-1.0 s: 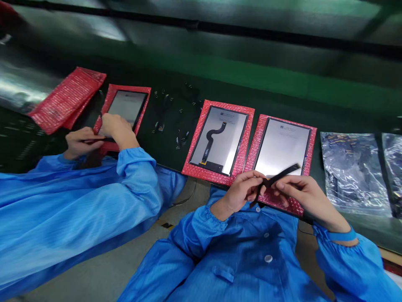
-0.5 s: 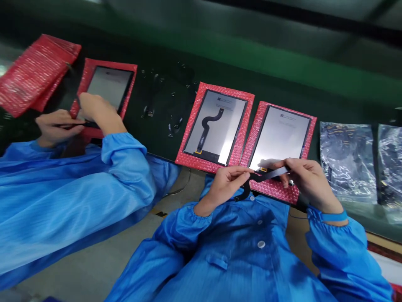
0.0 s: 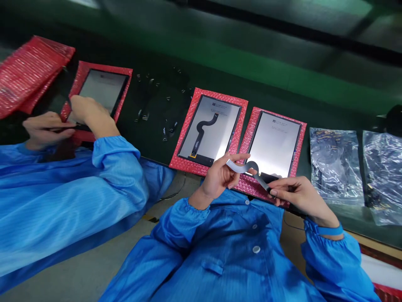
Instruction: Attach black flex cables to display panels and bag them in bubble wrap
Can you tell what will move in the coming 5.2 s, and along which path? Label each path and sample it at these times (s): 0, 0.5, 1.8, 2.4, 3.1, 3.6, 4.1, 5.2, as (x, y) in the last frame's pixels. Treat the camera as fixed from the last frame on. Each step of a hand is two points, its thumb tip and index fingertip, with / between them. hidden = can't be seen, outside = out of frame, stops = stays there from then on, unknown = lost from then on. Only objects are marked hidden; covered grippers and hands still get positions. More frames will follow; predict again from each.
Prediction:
black S-shaped flex cable: (254, 170) (264, 170) (275, 147) (270, 142) (271, 143) (271, 143) (271, 141) (272, 145)
black S-shaped flex cable: (201, 132) (201, 132) (201, 132) (201, 132) (200, 132) (195, 134) (195, 137) (192, 147)
left hand: (234, 152)/(256, 157) (246, 154)/(271, 154) unknown
right hand: (268, 192)/(265, 189) (254, 204)/(262, 202) (265, 163)/(271, 172) (259, 160)/(265, 168) (262, 160)/(263, 169) (263, 164)/(261, 173) (264, 163)/(261, 172) (265, 161)/(264, 170)

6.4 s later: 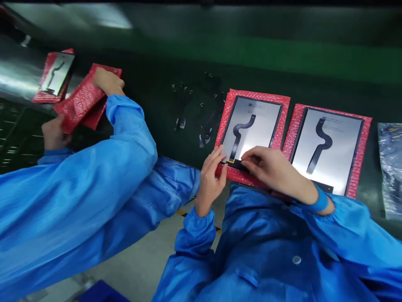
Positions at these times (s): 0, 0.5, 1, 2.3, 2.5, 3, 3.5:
black S-shaped flex cable: (237, 134) (240, 136) (221, 142) (248, 149) (270, 163) (295, 172) (286, 175)
left hand: (226, 164)/(229, 157) (231, 168)/(235, 162) (232, 170)/(238, 165) (229, 172)/(236, 167) (262, 181)/(263, 174) (293, 169)/(295, 160) (273, 165)/(281, 173)
right hand: (247, 164)/(244, 163) (240, 162)/(241, 163) (247, 151)/(245, 155) (255, 171)/(258, 179) (270, 192)/(270, 200) (282, 205)/(278, 210) (276, 224)/(274, 217)

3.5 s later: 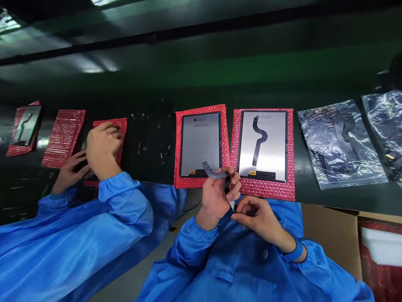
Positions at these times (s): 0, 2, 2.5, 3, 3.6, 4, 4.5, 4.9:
black S-shaped flex cable: (225, 177) (188, 189) (196, 184) (198, 186) (198, 181) (200, 180) (204, 181) (206, 179)
left hand: (226, 169)/(231, 175) (188, 178)/(203, 170) (190, 178)/(207, 170) (199, 182)/(209, 169) (203, 183)/(211, 166) (205, 180)/(214, 167) (207, 179)/(216, 165) (209, 178)/(218, 164)

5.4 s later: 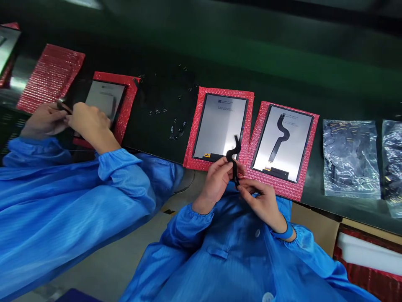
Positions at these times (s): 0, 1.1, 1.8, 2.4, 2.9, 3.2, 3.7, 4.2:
black S-shaped flex cable: (232, 160) (238, 161) (232, 161) (239, 127) (215, 128) (215, 131) stops
left hand: (234, 163)/(236, 165) (239, 165)/(241, 168) (230, 165)/(237, 169) (197, 161)/(200, 152) (207, 167)/(211, 157) stops
right hand: (237, 189)/(236, 186) (240, 189)/(238, 188) (227, 187)/(231, 189) (227, 151)/(231, 151) (217, 153)/(216, 155) (214, 154)/(215, 157) (215, 155)/(216, 158) (215, 155)/(215, 162)

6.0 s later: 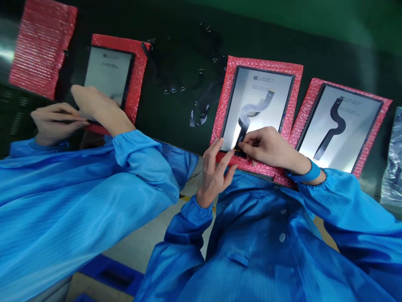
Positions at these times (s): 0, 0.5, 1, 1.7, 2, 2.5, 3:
left hand: (234, 164)/(235, 150) (238, 171)/(239, 151) (235, 167)/(234, 149) (209, 122)/(204, 126) (208, 116)/(200, 120) (216, 108)/(205, 115) (212, 109)/(202, 114)
right hand: (239, 146)/(246, 155) (240, 147)/(244, 157) (236, 144)/(238, 154) (379, 128)/(360, 128) (348, 129)/(335, 128) (341, 131)/(327, 132) (338, 127)/(328, 128)

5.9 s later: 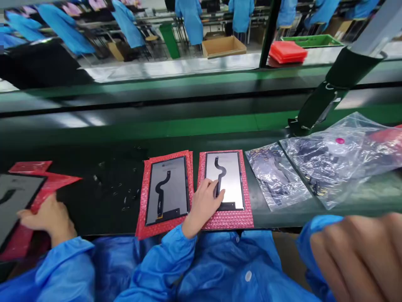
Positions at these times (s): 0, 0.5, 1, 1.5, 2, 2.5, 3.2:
black S-shaped flex cable: (221, 175) (228, 181) (227, 181) (230, 180) (228, 180) (214, 175) (221, 184)
left hand: (221, 189)/(220, 184) (223, 191)/(225, 191) (223, 192)/(224, 190) (225, 191)/(224, 187) (229, 192)/(227, 189) (222, 177)/(222, 189) (213, 200)/(216, 196)

